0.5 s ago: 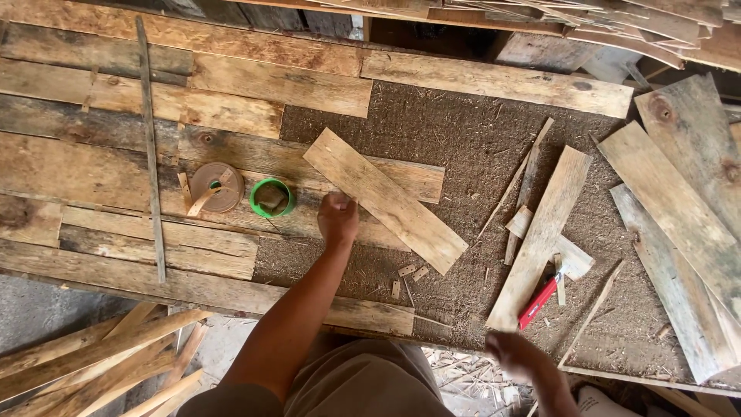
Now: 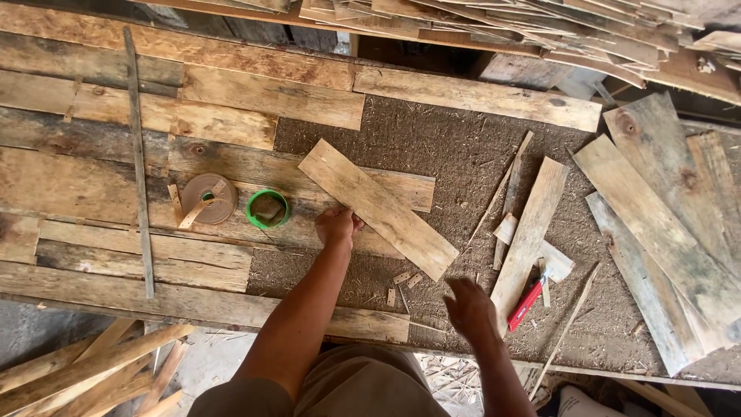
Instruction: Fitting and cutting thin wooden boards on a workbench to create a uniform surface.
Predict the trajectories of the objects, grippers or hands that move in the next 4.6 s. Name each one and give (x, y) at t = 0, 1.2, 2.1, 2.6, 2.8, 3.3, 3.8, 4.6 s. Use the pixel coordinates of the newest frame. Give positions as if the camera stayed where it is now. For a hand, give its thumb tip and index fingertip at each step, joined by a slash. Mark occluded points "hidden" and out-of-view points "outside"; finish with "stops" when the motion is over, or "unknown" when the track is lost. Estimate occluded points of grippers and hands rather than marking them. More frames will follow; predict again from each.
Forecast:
light tan thin wooden board: (379, 210) (382, 167) (373, 152) (374, 151) (375, 149) (437, 136) (465, 129) (463, 127)
left hand: (350, 207)/(351, 211) (351, 170)/(351, 174) (329, 157)/(332, 165) (330, 158)/(333, 165) (331, 159)/(333, 167) (341, 151)/(342, 157) (363, 151)/(365, 128) (368, 149)/(371, 128)
right hand: (442, 299)/(446, 281) (450, 176)/(457, 155) (448, 155)/(454, 154) (446, 154)/(452, 151) (444, 157)/(456, 143) (510, 152)/(528, 137) (542, 144)/(557, 129) (537, 141)/(554, 127)

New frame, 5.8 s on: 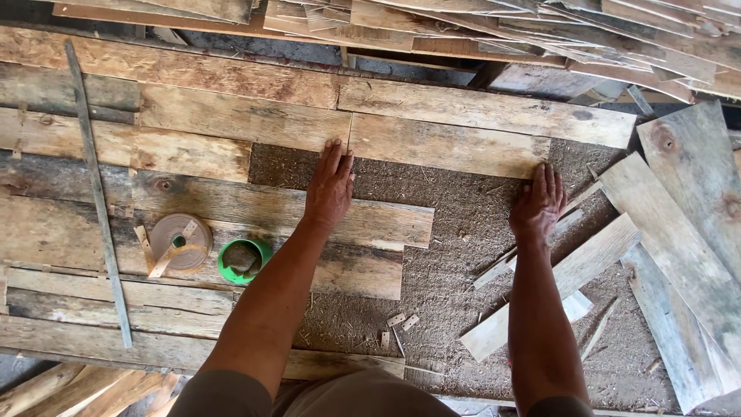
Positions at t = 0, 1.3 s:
right hand: (530, 180)/(544, 162) (479, 129)/(487, 98)

